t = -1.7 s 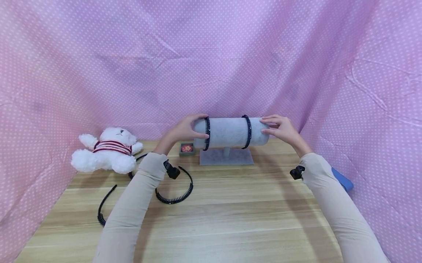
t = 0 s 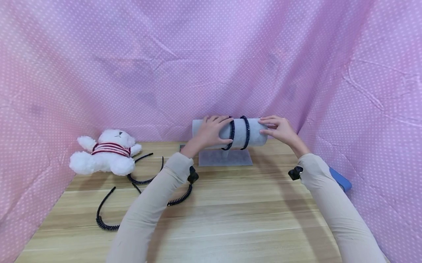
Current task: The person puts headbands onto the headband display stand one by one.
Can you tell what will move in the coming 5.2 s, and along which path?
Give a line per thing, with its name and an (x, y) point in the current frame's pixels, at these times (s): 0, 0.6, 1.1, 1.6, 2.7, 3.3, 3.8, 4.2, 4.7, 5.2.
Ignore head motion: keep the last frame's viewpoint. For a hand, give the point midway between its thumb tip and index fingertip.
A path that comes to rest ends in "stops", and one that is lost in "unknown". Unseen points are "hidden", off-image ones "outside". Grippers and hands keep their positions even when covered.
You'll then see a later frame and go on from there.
black beaded headband: (178, 193) (178, 193) (178, 193) (178, 193) (178, 193) (178, 193) (178, 193) (170, 186) (174, 180) (181, 179)
left hand: (231, 129) (237, 132) (236, 131) (236, 130) (239, 131) (200, 147) (181, 185) (169, 195) (179, 192) (185, 192)

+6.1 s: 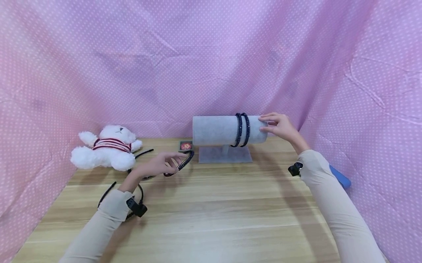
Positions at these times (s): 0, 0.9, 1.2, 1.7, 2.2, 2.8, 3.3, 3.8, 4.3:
black beaded headband: (178, 163) (176, 147) (174, 143) (183, 127) (188, 123) (192, 122) stops
left hand: (180, 165) (169, 146) (167, 141) (174, 127) (184, 124) (189, 125) (191, 126) stops

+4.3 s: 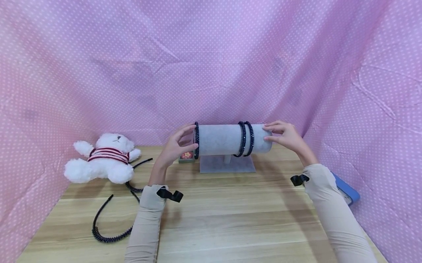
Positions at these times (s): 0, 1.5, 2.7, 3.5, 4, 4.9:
black beaded headband: (196, 140) (199, 140) (225, 140) (235, 140) stops
left hand: (194, 136) (197, 137) (224, 136) (232, 136) (232, 139) (223, 135)

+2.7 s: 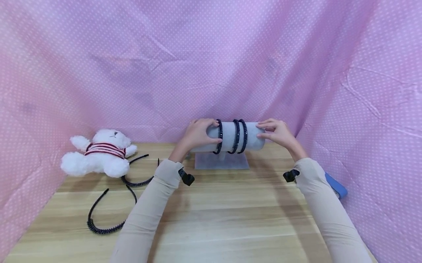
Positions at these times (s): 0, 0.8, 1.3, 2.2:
black beaded headband: (220, 137) (229, 136) stops
left hand: (218, 133) (226, 133) (226, 136) (218, 131)

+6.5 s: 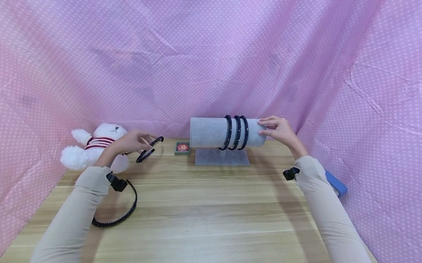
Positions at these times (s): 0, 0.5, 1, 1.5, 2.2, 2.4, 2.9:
black beaded headband: (150, 149) (153, 142) (166, 136) (184, 131) (191, 133) (194, 133) (195, 133)
left hand: (151, 144) (150, 132) (163, 124) (182, 119) (191, 118) (192, 120) (193, 125)

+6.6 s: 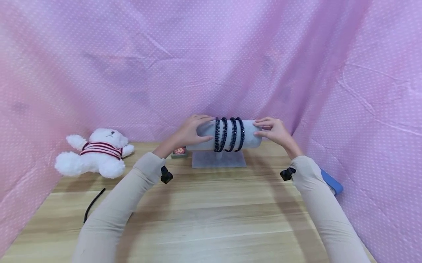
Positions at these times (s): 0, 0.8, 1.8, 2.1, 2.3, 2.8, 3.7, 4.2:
black beaded headband: (97, 208) (97, 208) (107, 210) (109, 209) (113, 208) (132, 211) (145, 199) (151, 192)
left hand: (211, 128) (161, 147) (131, 201) (131, 201) (135, 200) (144, 192) (148, 181) (147, 175)

